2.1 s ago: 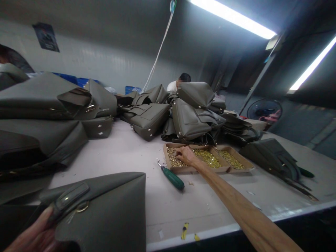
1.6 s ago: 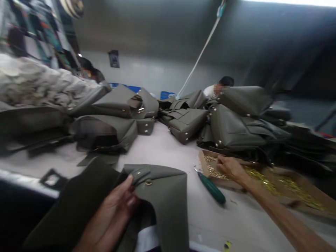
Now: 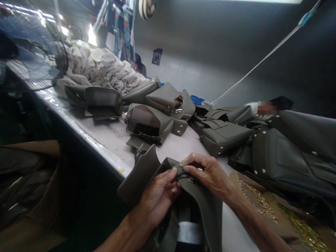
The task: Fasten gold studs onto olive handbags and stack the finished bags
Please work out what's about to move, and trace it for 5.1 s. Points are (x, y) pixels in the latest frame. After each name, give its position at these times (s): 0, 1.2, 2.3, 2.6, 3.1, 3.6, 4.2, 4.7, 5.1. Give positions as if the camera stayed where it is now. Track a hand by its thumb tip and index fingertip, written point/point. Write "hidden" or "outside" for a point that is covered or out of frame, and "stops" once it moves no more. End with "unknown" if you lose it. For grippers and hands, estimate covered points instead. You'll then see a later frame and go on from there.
olive handbag: (181, 206) (181, 214) (182, 212) (182, 215) (181, 215) (179, 215) (182, 206) (186, 223) (180, 226)
left hand: (178, 169)/(181, 169) (175, 168)/(180, 168) (176, 169)/(181, 169) (176, 169)/(180, 168) (174, 170)/(179, 169) (181, 174)/(185, 175) (186, 192)/(181, 188) (187, 192)/(187, 198) (182, 200)/(188, 202)
right hand: (184, 166)/(182, 169) (180, 166)/(182, 168) (182, 168)/(182, 169) (179, 166)/(184, 169) (183, 168)/(178, 169) (188, 173)/(184, 174) (185, 188)/(185, 191) (197, 205)/(195, 202) (194, 210)/(192, 207)

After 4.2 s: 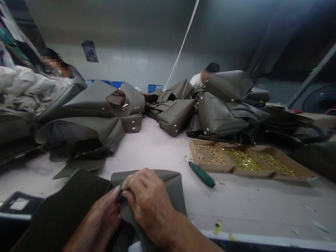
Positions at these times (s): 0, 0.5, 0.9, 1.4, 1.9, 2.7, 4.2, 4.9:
olive handbag: (121, 213) (119, 233) (113, 242) (110, 237) (115, 224) (108, 241) (111, 238) (110, 239)
small gold stud: hidden hidden hidden (127, 206) (127, 189) (114, 199) (116, 195) (112, 196)
left hand: (127, 194)/(121, 192) (122, 195)/(125, 201) (118, 208)/(127, 204) (116, 215)/(127, 201) (118, 196)/(125, 190) (112, 203)/(117, 207) (112, 200)/(122, 192) (112, 200)/(124, 189)
right hand: (120, 193)/(122, 195) (133, 203)/(126, 204) (132, 210)/(122, 211) (132, 208)/(122, 209) (128, 188)/(124, 190) (118, 196)/(113, 202) (111, 191)/(120, 198) (113, 195)/(114, 201)

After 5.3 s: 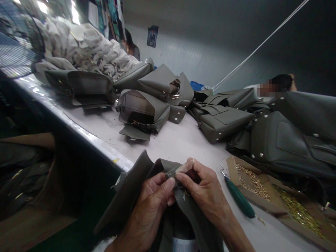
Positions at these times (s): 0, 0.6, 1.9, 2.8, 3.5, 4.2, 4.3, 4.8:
olive handbag: (173, 210) (171, 212) (177, 207) (180, 199) (187, 189) (187, 184) (187, 184) (189, 189)
green-handled tool: (239, 197) (239, 197) (239, 197) hidden hidden hidden hidden (235, 183)
left hand: (176, 177)/(183, 180) (177, 180)/(184, 178) (178, 185)/(166, 199) (194, 160)/(196, 153) (204, 150)/(191, 158) (204, 155)/(196, 161) (203, 156)/(198, 160) (202, 156)/(196, 162)
right hand: (177, 173)/(181, 180) (174, 172)/(180, 182) (225, 161)/(221, 162) (204, 156)/(214, 170) (209, 147)/(208, 156) (204, 149)/(205, 157) (203, 148)/(205, 157) (240, 184)/(234, 187)

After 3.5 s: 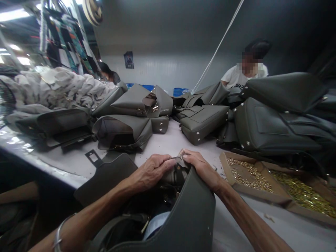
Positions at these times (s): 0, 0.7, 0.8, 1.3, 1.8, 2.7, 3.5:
olive handbag: (165, 210) (169, 202) (169, 202) (172, 208) (156, 212) (150, 209) (159, 198)
green-handled tool: hidden hidden hidden (223, 183) (246, 197) (200, 191) (200, 186)
left hand: (177, 159)/(168, 171) (180, 164)/(177, 171) (180, 165)/(179, 170) (179, 166)/(177, 172) (173, 161)/(168, 165) (173, 159)/(171, 163) (177, 160)/(176, 159)
right hand: (183, 154)/(184, 163) (182, 156)/(185, 164) (181, 156)/(185, 164) (225, 184)/(223, 189) (250, 200)/(239, 183) (200, 195)/(189, 174) (199, 178)/(190, 168)

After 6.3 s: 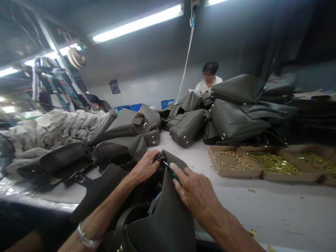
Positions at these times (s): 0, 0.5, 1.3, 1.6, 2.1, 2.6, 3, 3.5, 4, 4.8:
olive handbag: (150, 206) (154, 204) (153, 208) (161, 221) (157, 223) (142, 235) (148, 216) (158, 205) (160, 195) (153, 190)
green-handled tool: (175, 175) (212, 189) (225, 188) (231, 195) stops
left hand: (159, 162)/(165, 161) (159, 159)/(164, 150) (151, 167)/(157, 157) (158, 167)/(164, 157) (152, 174)/(155, 191) (152, 190)/(145, 204) (160, 182)/(158, 189) (160, 177)/(157, 189) (157, 178)/(158, 191) (152, 178)/(157, 192)
right hand: (177, 179)/(171, 164) (208, 187)/(196, 170) (227, 190)/(222, 183) (185, 159)/(184, 146) (175, 178)/(164, 169) (160, 209)/(155, 189) (157, 209)/(162, 180) (195, 166)/(191, 167) stops

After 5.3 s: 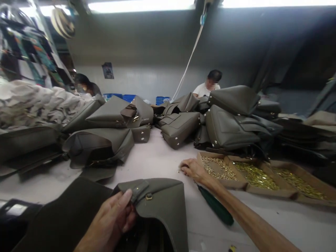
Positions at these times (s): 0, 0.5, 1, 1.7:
olive handbag: (134, 218) (138, 223) (131, 236) (128, 239)
right hand: (183, 168)/(180, 170) (180, 171)/(177, 173) (157, 175)/(156, 179) (142, 187)/(138, 195)

